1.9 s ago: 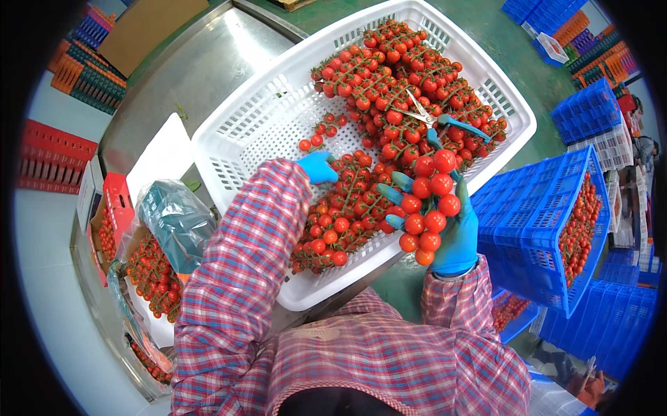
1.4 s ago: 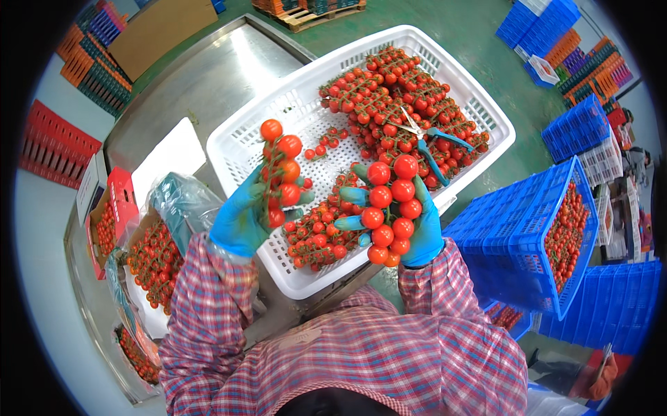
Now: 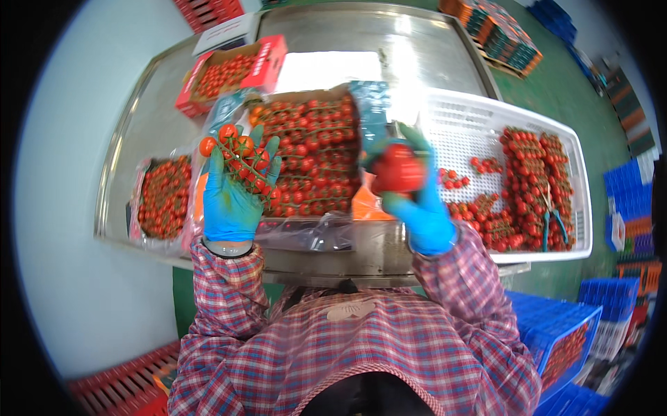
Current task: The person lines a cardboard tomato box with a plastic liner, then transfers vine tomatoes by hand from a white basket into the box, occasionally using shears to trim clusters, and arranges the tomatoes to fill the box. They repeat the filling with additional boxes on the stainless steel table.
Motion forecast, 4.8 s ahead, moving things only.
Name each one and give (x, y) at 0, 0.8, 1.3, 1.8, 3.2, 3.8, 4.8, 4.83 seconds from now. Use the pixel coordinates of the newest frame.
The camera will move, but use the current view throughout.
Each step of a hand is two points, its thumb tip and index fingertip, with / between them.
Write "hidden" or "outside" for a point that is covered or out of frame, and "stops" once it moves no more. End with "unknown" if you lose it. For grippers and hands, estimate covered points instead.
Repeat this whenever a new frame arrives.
cluster of red-orange vine tomatoes: (242, 161) (434, 221) (472, 195) (474, 187) (405, 216) (173, 239) (180, 229) (182, 225)
blue-handled shears: (550, 213) (550, 213) (550, 199) (497, 224) hidden hidden hidden hidden
left hand: (218, 151)/(246, 132) (424, 192)/(442, 197) (467, 180)/(472, 171) (476, 180)/(473, 159) (415, 245)/(404, 185) (181, 252)/(180, 242) (152, 201)/(145, 188) (153, 201)/(146, 188)
right hand: (384, 204)/(401, 138) (480, 206)/(474, 195) (552, 217)/(558, 193) (490, 243)/(487, 227) (459, 211)/(447, 181) (167, 231)/(172, 223) (173, 215)/(182, 208) (175, 211)/(185, 203)

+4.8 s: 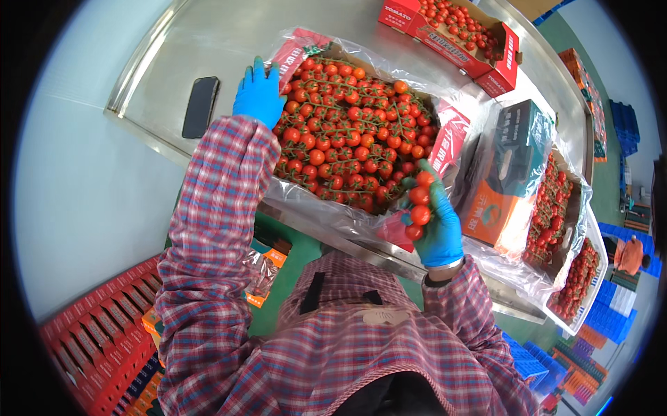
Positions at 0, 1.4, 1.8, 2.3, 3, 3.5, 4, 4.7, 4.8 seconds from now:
plastic-lined red tomato box: (352, 135) (352, 135) (350, 141) (348, 134) (375, 137) stops
left hand: (284, 98)/(278, 67) (390, 214)/(399, 208) (267, 73)/(265, 87) (268, 68)/(260, 76) (394, 214)/(386, 176) (262, 384)/(252, 380) (228, 320)/(227, 309) (489, 304)/(495, 294) (493, 298)/(498, 286)
right hand: (433, 183)/(422, 165) (415, 208)/(418, 197) (450, 176)/(443, 163) (442, 175)/(441, 161) (411, 247)/(419, 218) (424, 261)/(424, 242) (362, 316)/(370, 303) (567, 265)/(566, 261) (563, 257)/(560, 253)

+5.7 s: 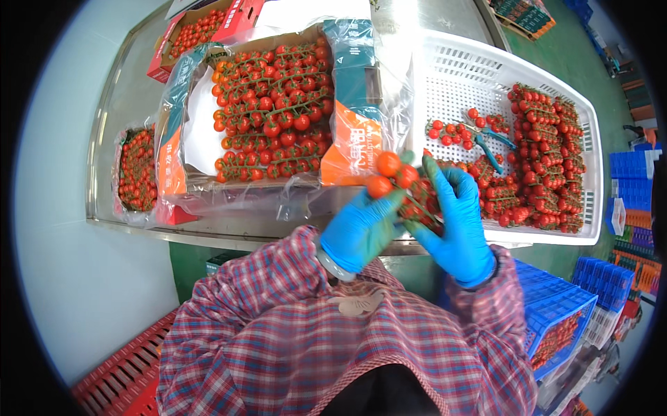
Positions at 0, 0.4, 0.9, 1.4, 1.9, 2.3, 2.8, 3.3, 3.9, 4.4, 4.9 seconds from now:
two-row cluster of vine tomatoes: (404, 189) (430, 187) (232, 177) (273, 133) hidden hidden hidden hidden hidden hidden hidden
cluster of red vine tomatoes: hidden hidden hidden hidden hidden (427, 168) (428, 127) (424, 144) (432, 176) (150, 234) (146, 187)
left hand: (394, 198)/(408, 168) (265, 181)/(321, 162) (138, 176)/(154, 148) (264, 154)/(265, 120) (301, 113)/(303, 72) unknown
right hand: (413, 231)/(428, 169) (463, 179)/(413, 158) (256, 191)/(246, 161) (289, 118)/(278, 98) (374, 113)/(367, 91) (446, 165)/(441, 162) (468, 153)/(459, 141) (480, 190)/(472, 174) (477, 162)/(438, 130) (139, 226)/(148, 201) (139, 179)/(147, 160)

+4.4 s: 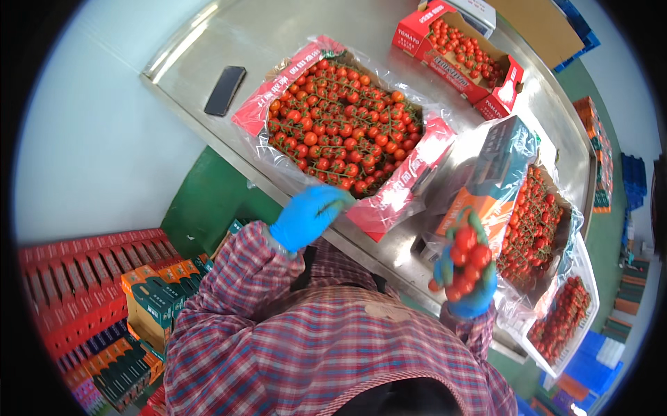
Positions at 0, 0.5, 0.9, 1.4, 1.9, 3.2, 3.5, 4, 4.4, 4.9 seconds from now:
cluster of red vine tomatoes: (464, 262) (387, 146) (376, 145) hidden hidden hidden hidden hidden hidden hidden
cluster of red-orange vine tomatoes: hidden hidden hidden hidden hidden (575, 325) (578, 320) (570, 294) (564, 289) (577, 293)
left hand: (347, 209)/(358, 201) (354, 161)/(366, 160) (349, 154)/(352, 155) (380, 167)/(397, 142) (381, 148)/(407, 130) (578, 322)/(578, 321) (588, 309)/(584, 311) (578, 278)/(577, 281) (567, 285)/(568, 280) (576, 283)/(578, 284)
right hand: (497, 263)/(475, 218) (401, 133)/(415, 121) (356, 168)/(377, 142) (395, 211)/(416, 181) (435, 260)/(457, 239) (540, 357)/(545, 350) (553, 352)/(562, 342) (554, 324)/(565, 317) (550, 313)/(557, 311) (568, 313)/(572, 316)

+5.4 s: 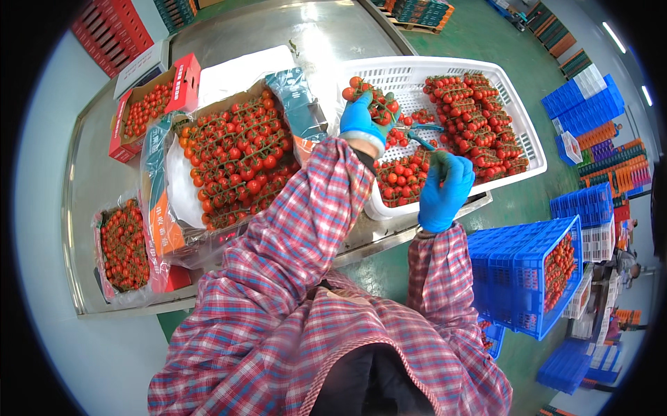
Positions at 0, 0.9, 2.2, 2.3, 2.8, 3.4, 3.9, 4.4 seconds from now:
cluster of red-orange vine tomatoes: (373, 103) (185, 312) (143, 302) (145, 301) (151, 293) (151, 289) (152, 294) (124, 224)
left hand: (367, 91)/(371, 87) (141, 298)/(136, 285) (128, 231)/(127, 219) (133, 224)/(133, 211) (130, 221)/(137, 213) (127, 224)/(133, 217) (127, 231)/(125, 216) (136, 248)/(130, 232)
right hand: (426, 159)/(432, 153) (176, 314)/(188, 295) (136, 302)/(148, 288) (137, 300)/(150, 286) (144, 292)/(156, 279) (145, 290)/(156, 276) (145, 293)/(156, 278) (127, 225)/(121, 214)

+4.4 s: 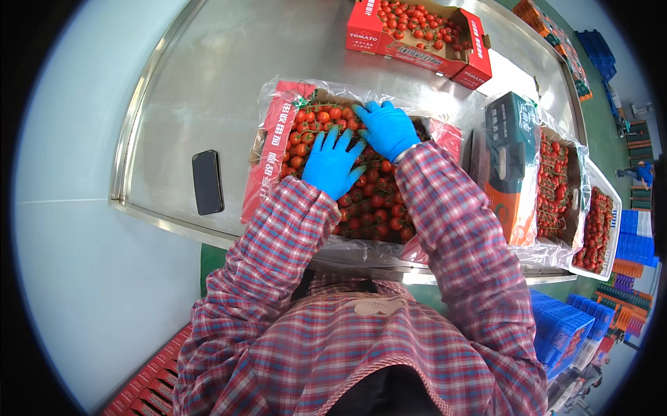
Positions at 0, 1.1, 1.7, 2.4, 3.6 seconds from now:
cluster of red-orange vine tomatoes: (360, 125) (382, 122) hidden hidden hidden
left hand: (362, 169)/(362, 141) (377, 126)/(390, 110) (304, 89)/(309, 69) (270, 181)/(275, 161) (246, 150)/(249, 143)
right hand: (368, 131)/(363, 108) (394, 136)/(395, 126) (379, 133)/(376, 120) (331, 114)/(342, 107) (429, 190)/(455, 173)

